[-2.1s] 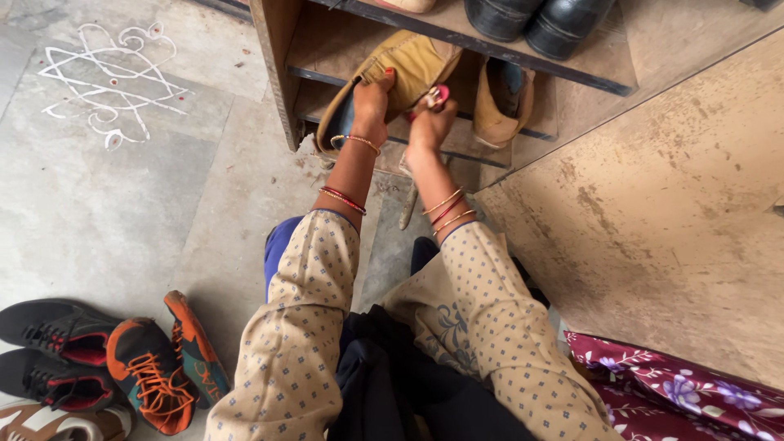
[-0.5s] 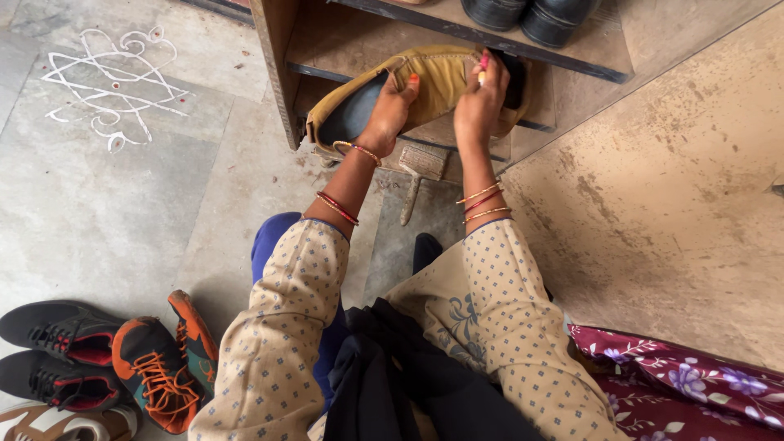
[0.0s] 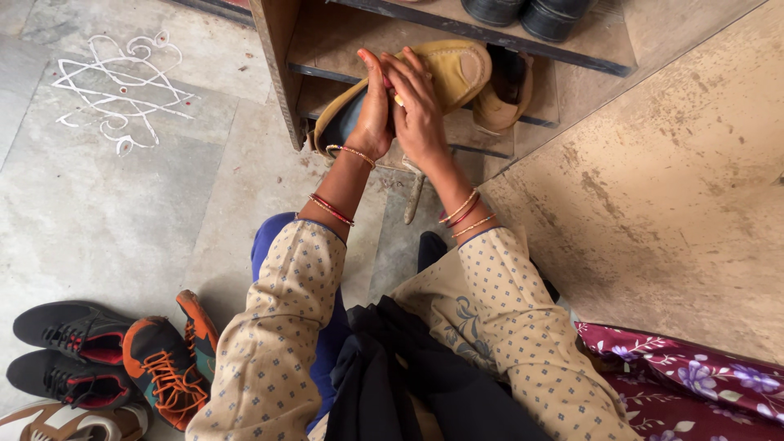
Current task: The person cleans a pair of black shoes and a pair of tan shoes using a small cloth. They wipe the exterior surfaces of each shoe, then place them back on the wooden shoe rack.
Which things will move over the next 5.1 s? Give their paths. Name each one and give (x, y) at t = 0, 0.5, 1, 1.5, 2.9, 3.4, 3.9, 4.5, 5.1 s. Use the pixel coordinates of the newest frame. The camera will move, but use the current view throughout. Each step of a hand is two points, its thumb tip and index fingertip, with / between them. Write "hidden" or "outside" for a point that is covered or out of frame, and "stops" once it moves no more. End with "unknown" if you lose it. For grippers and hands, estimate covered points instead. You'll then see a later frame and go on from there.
tan slip-on shoe: (399, 91) (411, 96) (394, 84) (399, 92) (410, 101) (434, 115) (413, 104) (408, 103) (411, 123)
small pink, white and yellow cloth: (396, 93) (466, 57) (389, 101) (456, 61) (478, 77) (424, 88) (479, 85) (450, 77) (428, 73)
left hand: (359, 56)/(419, 60) (378, 51)/(421, 63) (341, 58)/(399, 76) (342, 50)/(413, 60) (410, 68)/(426, 77) (412, 74)/(441, 83) (442, 103)/(433, 109) (442, 121)/(430, 104) (406, 57)/(420, 75)
right hand: (402, 97)/(387, 62) (468, 81)/(468, 39) (402, 110)/(380, 74) (467, 85)/(459, 43) (481, 90)/(474, 70) (439, 90)/(423, 76) (486, 95)/(478, 81) (438, 85)/(442, 73) (435, 90)/(433, 46)

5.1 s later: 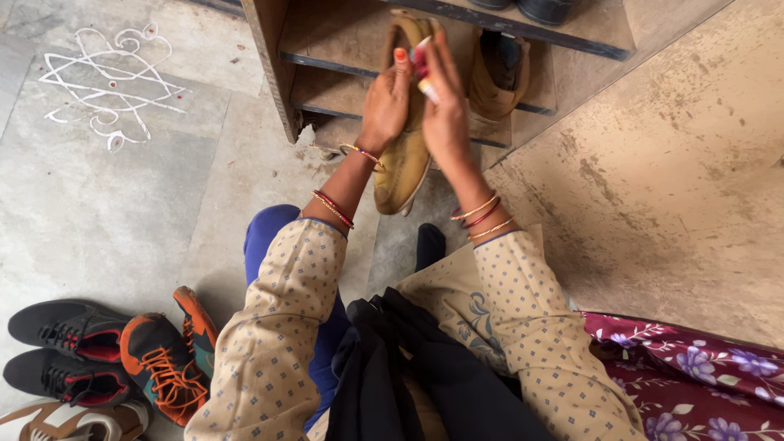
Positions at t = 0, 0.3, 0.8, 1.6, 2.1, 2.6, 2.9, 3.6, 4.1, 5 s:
tan slip-on shoe: (407, 120) (411, 128) (409, 135) (413, 120) (390, 110) (399, 123) (408, 122) (414, 124) (420, 120) (404, 111)
small pink, white and yellow cloth: (423, 69) (444, 62) (429, 74) (457, 83) (389, 78) (418, 86) (449, 77) (439, 84) (442, 94) (433, 89)
left hand: (400, 53)/(415, 71) (408, 64)/(419, 96) (394, 57)/(424, 71) (396, 63)/(431, 85) (332, 51)/(395, 52) (390, 57)/(431, 61) (421, 79)/(420, 115) (405, 70)/(416, 106) (379, 55)/(428, 82) (373, 33)/(406, 84)
right hand: (431, 86)/(428, 41) (445, 79)/(438, 38) (440, 90)/(433, 49) (466, 74)/(458, 51) (401, 114)/(387, 72) (433, 90)/(419, 55) (453, 82)/(439, 61) (440, 91)/(426, 73) (436, 101)/(423, 91) (427, 93)/(411, 76)

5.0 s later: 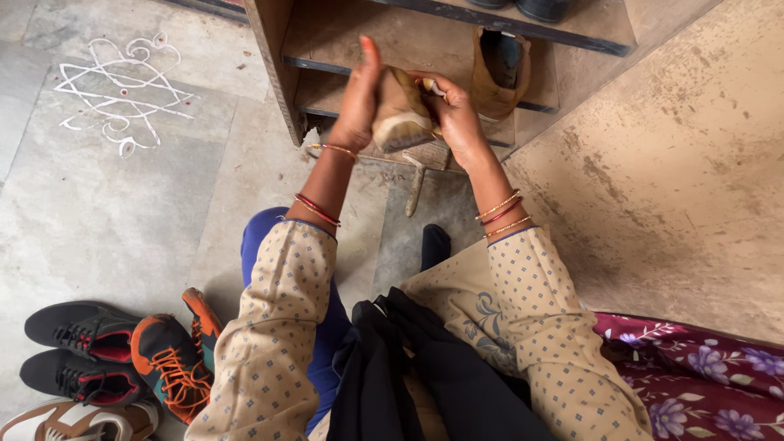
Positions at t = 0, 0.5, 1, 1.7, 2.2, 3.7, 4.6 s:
tan slip-on shoe: (401, 110) (399, 117) (406, 120) (382, 111) (368, 120) (383, 95) (386, 84)
small pink, white and yellow cloth: (430, 88) (433, 102) (425, 97) (445, 97) (388, 103) (375, 134) (439, 46)
left hand: (367, 34)/(402, 84) (378, 42)/(368, 90) (417, 72)/(392, 103) (345, 52)/(317, 96) (353, 63)/(326, 105) (373, 64)/(383, 76) (360, 73)/(384, 80)
right hand: (424, 92)/(407, 75) (419, 109)/(412, 95) (417, 102)/(415, 88) (449, 105)/(442, 88) (389, 103)/(371, 85) (377, 131)/(375, 129) (432, 51)/(434, 26)

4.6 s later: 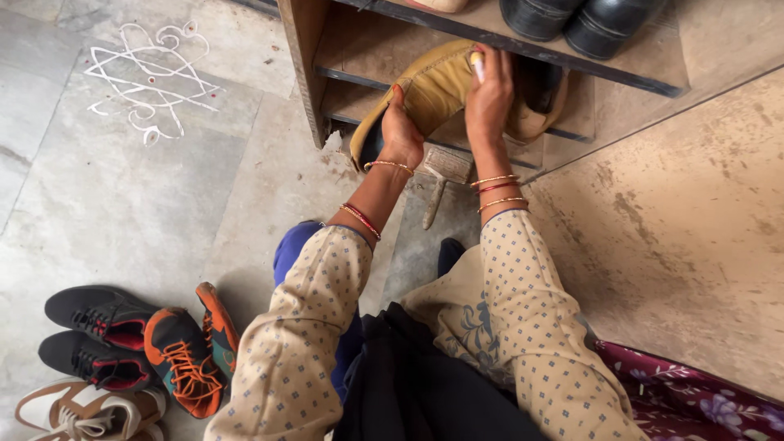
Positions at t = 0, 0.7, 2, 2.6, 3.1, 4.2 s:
small pink, white and yellow cloth: (478, 65) (411, 87) (444, 63) (406, 80) (470, 62) (417, 77)
left hand: (393, 83)/(415, 91) (392, 85)/(410, 85) (419, 96)/(417, 84) (422, 102)/(423, 84) (424, 112)/(423, 88) (434, 112)/(440, 94)
right hand: (470, 69)/(475, 44) (420, 105)/(402, 85) (455, 80)/(444, 62) (424, 100)/(406, 79) (474, 86)/(468, 60) (435, 88)/(412, 73)

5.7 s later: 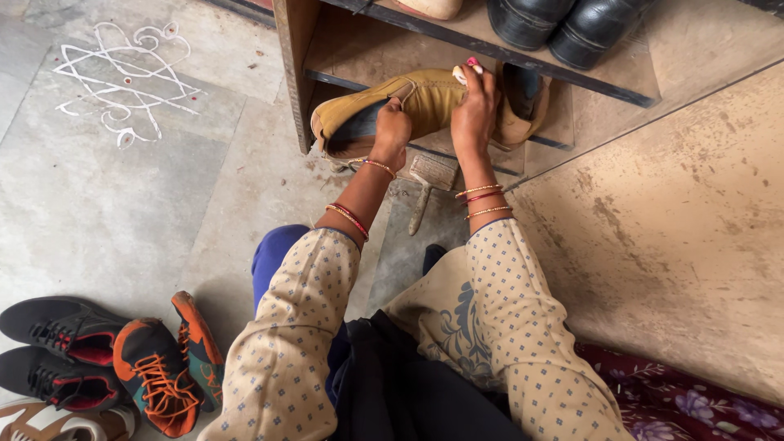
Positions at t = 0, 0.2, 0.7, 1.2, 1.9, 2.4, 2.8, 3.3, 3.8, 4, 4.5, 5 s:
tan slip-on shoe: (404, 108) (402, 109) (401, 107) (404, 108) (406, 108) (404, 114) (403, 105) (402, 104) (404, 98) (403, 94) (404, 89) (417, 91)
small pink, white and yellow cloth: (467, 70) (442, 72) (455, 63) (462, 94) (452, 86) (434, 101) (427, 95) (427, 100) (421, 95) (420, 94) (433, 99) (460, 97)
left hand: (403, 117)/(413, 96) (401, 111)/(410, 95) (404, 114)/(411, 92) (410, 108)/(409, 95) (426, 110)/(421, 115) (414, 93)/(418, 95) (399, 85)/(403, 83) (393, 79)/(399, 78) (407, 79)/(412, 87) (405, 79)/(412, 85) (400, 81)/(408, 82) (395, 76)/(407, 73)
right hand: (470, 96)/(462, 66) (449, 90)/(435, 66) (457, 88)/(453, 59) (455, 100)/(460, 90) (443, 97)/(444, 86) (430, 109)/(427, 106) (426, 98)/(427, 98) (426, 111)/(432, 97) (430, 98)/(426, 85) (426, 105)/(426, 85) (425, 111)/(434, 94) (447, 117)/(465, 91)

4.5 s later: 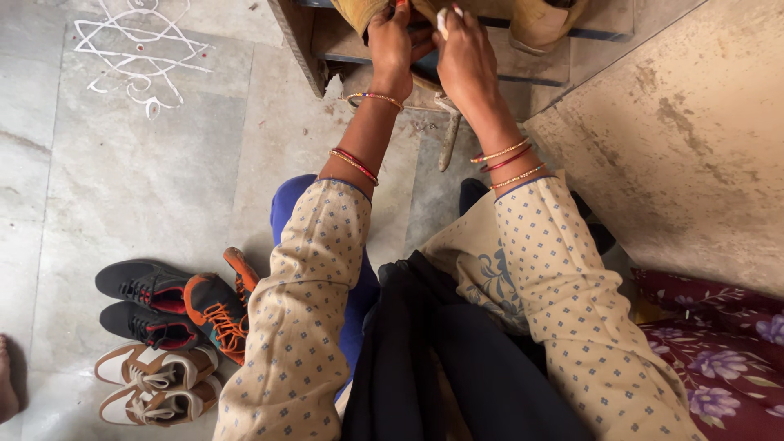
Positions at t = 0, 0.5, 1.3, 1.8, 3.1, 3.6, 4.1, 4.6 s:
tan slip-on shoe: (410, 12) (426, 12) outside (444, 2) (352, 28) (343, 25) stops
small pink, white and yellow cloth: (446, 20) (479, 11) outside outside (357, 9) (345, 13) (356, 11) (344, 20)
left hand: (403, 1)/(414, 1) outside outside outside (333, 30)/(369, 10) (331, 43)/(340, 45) (380, 64)/(313, 34) (355, 53)/(314, 24)
right hand: (437, 37)/(447, 12) (465, 41)/(485, 2) (450, 20)/outside outside (355, 36)/outside (350, 39)/(338, 7) (360, 29)/outside (351, 43)/(335, 7)

